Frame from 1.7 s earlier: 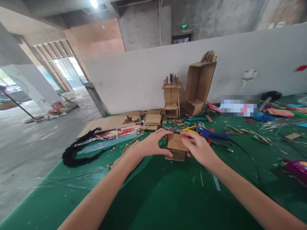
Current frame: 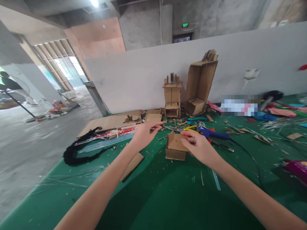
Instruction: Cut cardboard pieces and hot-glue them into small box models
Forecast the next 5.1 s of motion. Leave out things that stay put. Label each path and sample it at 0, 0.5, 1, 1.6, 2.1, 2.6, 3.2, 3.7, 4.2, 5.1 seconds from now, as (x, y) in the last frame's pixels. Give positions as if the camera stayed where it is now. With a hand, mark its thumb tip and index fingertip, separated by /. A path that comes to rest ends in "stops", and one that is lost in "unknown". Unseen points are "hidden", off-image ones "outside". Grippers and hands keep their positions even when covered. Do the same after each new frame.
left hand: (159, 128)/(164, 123) (164, 137)/(170, 135) (163, 138)/(172, 133) (168, 151)/(171, 144) (170, 151)/(169, 148) (167, 147)/(173, 146) (174, 141)/(178, 138) (177, 152)/(177, 142) (175, 155)/(177, 141) (176, 147)/(177, 131)
right hand: (181, 139)/(179, 134) (181, 139)/(180, 135) (181, 139)/(180, 135) (181, 139)/(179, 135) (180, 139)/(178, 134) (180, 139)/(178, 134) (181, 138)/(178, 134) (191, 134)/(183, 131) (188, 140)/(182, 133) (212, 135)/(213, 131)

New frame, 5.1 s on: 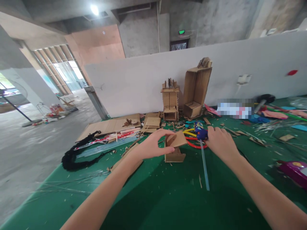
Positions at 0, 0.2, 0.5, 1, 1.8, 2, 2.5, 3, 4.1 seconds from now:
square cardboard piece with a hole: (176, 140) (176, 140) (176, 144) (174, 143) (150, 146) (155, 146) stops
small open cardboard box: (175, 155) (175, 155) (175, 155) (175, 155) (175, 155) (175, 155) (173, 149) (171, 146) (170, 138)
blue hot glue gun: (202, 134) (202, 132) (200, 133) (197, 131) (197, 136) (194, 138) (196, 137) (195, 136) (195, 143)
left hand: (174, 150)/(175, 134) (173, 149)/(173, 134) (174, 153)/(175, 136) (174, 154)/(176, 135) (152, 155)/(153, 136) (163, 162)/(161, 135) (169, 159)/(169, 142) (164, 158)/(163, 134) (162, 146)/(164, 127)
right hand: (209, 137)/(210, 134) (206, 136)/(207, 131) (203, 137)/(204, 133) (191, 132)/(193, 132) (187, 143)/(196, 150) (185, 145)/(193, 152) (183, 143)/(189, 148) (182, 142)/(188, 146) (199, 141)/(195, 128)

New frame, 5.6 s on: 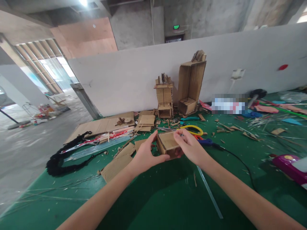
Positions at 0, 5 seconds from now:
small open cardboard box: (169, 145) (160, 139)
blue hot glue gun: (205, 142) (184, 134)
left hand: (167, 155)/(157, 131) (157, 143)/(155, 134)
right hand: (175, 135)/(174, 134) (174, 138)/(182, 145)

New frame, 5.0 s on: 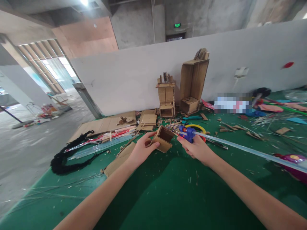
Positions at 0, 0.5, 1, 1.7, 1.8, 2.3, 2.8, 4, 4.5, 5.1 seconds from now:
blue hot glue gun: (188, 134) (188, 133) (185, 138) (183, 139) (183, 139) (186, 138) (185, 138) (180, 140) (184, 137) (185, 136)
left hand: (160, 142)/(157, 134) (163, 153)/(157, 134) (161, 151)/(155, 134) (162, 151)/(155, 135) (162, 150)/(154, 135) stops
right hand: (177, 137)/(185, 144) (177, 137)/(185, 144) (175, 143)/(182, 151) (174, 144)/(179, 150) (174, 144)/(180, 150) (177, 142)/(186, 150) (177, 142)/(186, 149) (171, 144)/(177, 151) (176, 140)/(177, 145) (177, 140)/(181, 147)

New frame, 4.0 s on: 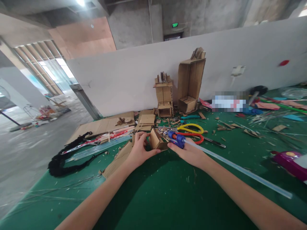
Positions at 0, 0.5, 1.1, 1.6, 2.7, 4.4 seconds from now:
small open cardboard box: (159, 140) (159, 140) (158, 138) (153, 133) (148, 131) (146, 132)
blue hot glue gun: (177, 139) (181, 136) (182, 135) hidden (183, 138) (179, 141)
left hand: (159, 150)/(152, 136) (159, 149)/(151, 135) (159, 149)/(151, 135) (156, 143)/(146, 133) (152, 139)/(142, 130) (152, 140)/(142, 130)
right hand: (168, 143)/(175, 151) (173, 140)/(175, 144) (174, 139)/(179, 147) unknown

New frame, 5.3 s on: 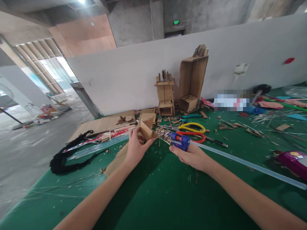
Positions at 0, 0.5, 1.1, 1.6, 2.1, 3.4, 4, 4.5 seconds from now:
square cardboard piece with a hole: hidden hidden (137, 138) (139, 138) (140, 142) (171, 132) (167, 138) (167, 139)
small open cardboard box: (148, 130) (149, 129) (166, 142) (166, 144) (166, 144) (166, 144) (167, 147) (167, 148)
blue hot glue gun: (181, 141) (185, 136) (190, 126) (195, 131) (194, 131) (205, 134) stops
left hand: (153, 138)/(144, 128) (151, 137)/(142, 126) (162, 151)/(155, 132) (138, 135)/(140, 134) (144, 144)/(140, 133) (157, 149)/(149, 119) (161, 155)/(155, 127) (162, 154)/(161, 130)
right hand: (170, 146)/(178, 155) (174, 140)/(183, 150) (185, 133)/(187, 128) (201, 135)/(199, 128) (189, 131)/(187, 125) (178, 134)/(183, 130) (175, 138)/(177, 137) (174, 140)/(177, 138)

